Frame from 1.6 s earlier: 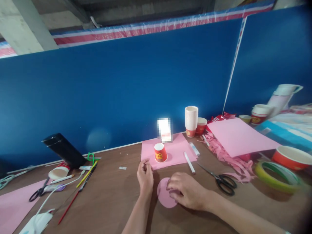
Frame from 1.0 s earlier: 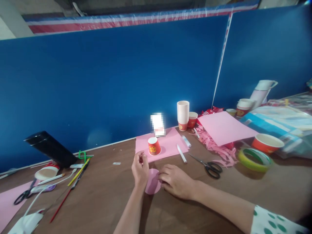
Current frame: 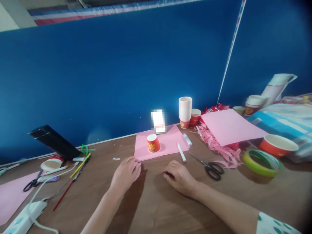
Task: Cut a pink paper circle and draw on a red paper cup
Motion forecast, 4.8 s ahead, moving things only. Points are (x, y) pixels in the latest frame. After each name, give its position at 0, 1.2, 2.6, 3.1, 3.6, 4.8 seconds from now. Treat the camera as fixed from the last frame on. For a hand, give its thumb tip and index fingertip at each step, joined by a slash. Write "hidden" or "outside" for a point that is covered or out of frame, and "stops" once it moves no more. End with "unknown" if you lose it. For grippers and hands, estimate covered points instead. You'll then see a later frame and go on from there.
pink paper circle: (137, 172) (130, 173) stops
red paper cup with gold print: (154, 143) (158, 158) (158, 161) (160, 158) (159, 156) (156, 154)
white marker pen: (181, 153) (177, 148) (173, 156) (175, 152) (173, 157) (172, 157)
left hand: (140, 163)/(141, 160) (152, 153)/(156, 152) (150, 152)/(159, 151) (152, 153)/(158, 149) (151, 153)/(157, 149) (148, 152)/(158, 149)
right hand: (166, 174)/(163, 175) (178, 157)/(178, 153) (169, 163)/(169, 163) (170, 158)/(171, 159) (167, 162)/(165, 155) (168, 161)/(163, 152)

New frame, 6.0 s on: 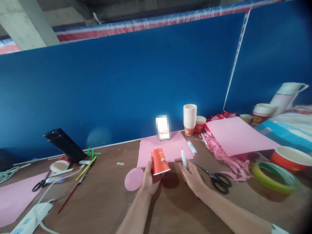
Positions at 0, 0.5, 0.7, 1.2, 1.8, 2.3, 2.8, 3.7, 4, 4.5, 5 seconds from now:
white marker pen: hidden (182, 160) (182, 160) (182, 160) (182, 161) (182, 161) (182, 161) (182, 161) (182, 161) (182, 161) (188, 152)

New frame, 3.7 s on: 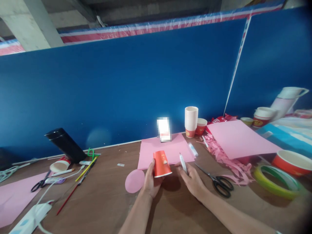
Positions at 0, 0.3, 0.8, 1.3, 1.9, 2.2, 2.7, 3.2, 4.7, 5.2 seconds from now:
white marker pen: (183, 163) (183, 163) (183, 164) (189, 154) (182, 162) stops
right hand: (178, 166)/(175, 166) (179, 167)/(176, 167) (179, 167)/(176, 167) (187, 160)/(183, 155) (178, 165)/(177, 167) (178, 167)/(177, 167) stops

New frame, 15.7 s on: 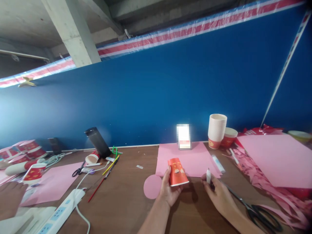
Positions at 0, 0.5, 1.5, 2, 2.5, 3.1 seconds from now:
white marker pen: (209, 176) (210, 177) (211, 176) (213, 177) (214, 177) (217, 177)
right hand: (204, 181)/(203, 180) (204, 180)/(203, 180) (207, 178)/(205, 177) (209, 180)/(206, 178) (207, 178)/(206, 176) (209, 177)/(207, 175)

